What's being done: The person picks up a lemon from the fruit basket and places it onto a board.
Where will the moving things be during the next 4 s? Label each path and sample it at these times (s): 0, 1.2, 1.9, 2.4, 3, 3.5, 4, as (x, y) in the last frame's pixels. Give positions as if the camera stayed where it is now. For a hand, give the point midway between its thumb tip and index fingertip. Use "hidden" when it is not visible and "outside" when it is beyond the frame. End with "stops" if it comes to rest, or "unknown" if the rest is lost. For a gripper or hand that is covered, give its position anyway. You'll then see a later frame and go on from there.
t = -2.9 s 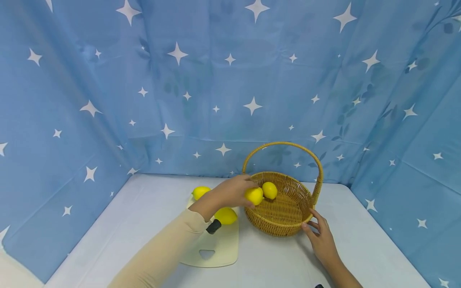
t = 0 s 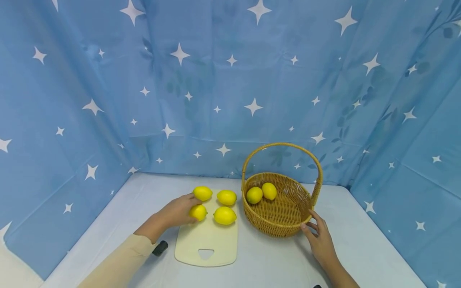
left hand: (203, 213) (205, 212) (206, 213) (222, 210) (249, 207) (268, 202) (278, 195)

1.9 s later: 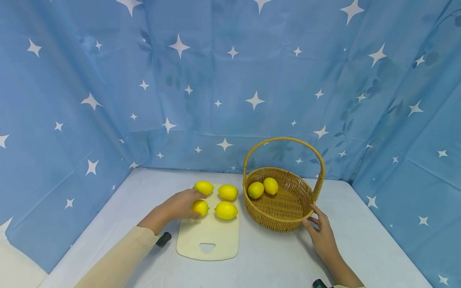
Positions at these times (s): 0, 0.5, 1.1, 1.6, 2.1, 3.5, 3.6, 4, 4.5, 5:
yellow lemon: (270, 186) (270, 186) (270, 186) (270, 186) (270, 186) (277, 198) (277, 199) (276, 202) stops
left hand: (207, 208) (223, 206) (250, 203) (270, 197) (280, 191) (283, 200) (283, 201) (282, 206) (282, 204) (286, 205)

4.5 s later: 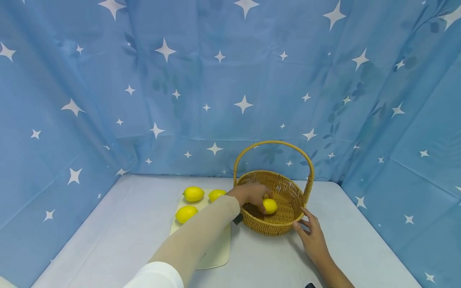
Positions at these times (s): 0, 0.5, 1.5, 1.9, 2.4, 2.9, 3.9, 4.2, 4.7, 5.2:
yellow lemon: (269, 206) (270, 207) (266, 199) (259, 201) (245, 208) (228, 216) (217, 236) (218, 240) stops
left hand: (273, 207) (277, 208) (272, 202) (265, 204) (251, 213) (236, 221) (223, 239) (223, 244) (225, 248) (224, 248)

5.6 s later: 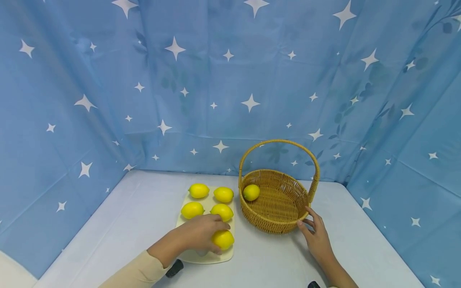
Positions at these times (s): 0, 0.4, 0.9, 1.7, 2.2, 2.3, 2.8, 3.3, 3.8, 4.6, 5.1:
yellow lemon: (251, 192) (251, 192) (251, 192) hidden hidden hidden hidden (261, 199) (264, 198) stops
left hand: (229, 243) (234, 238) (253, 222) (272, 199) (270, 195) stops

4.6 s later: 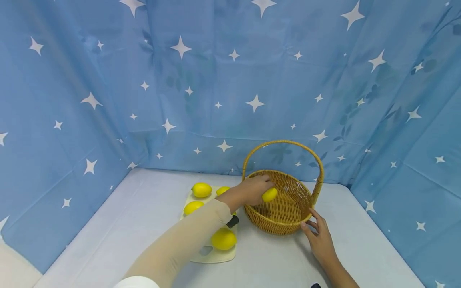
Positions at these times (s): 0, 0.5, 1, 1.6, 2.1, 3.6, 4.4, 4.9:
yellow lemon: (269, 194) (268, 196) (265, 201) (259, 206) (246, 208) (210, 218) (196, 230) (195, 234)
left hand: (273, 195) (271, 196) (269, 201) (262, 205) (249, 207) (213, 220) (199, 231) (199, 235)

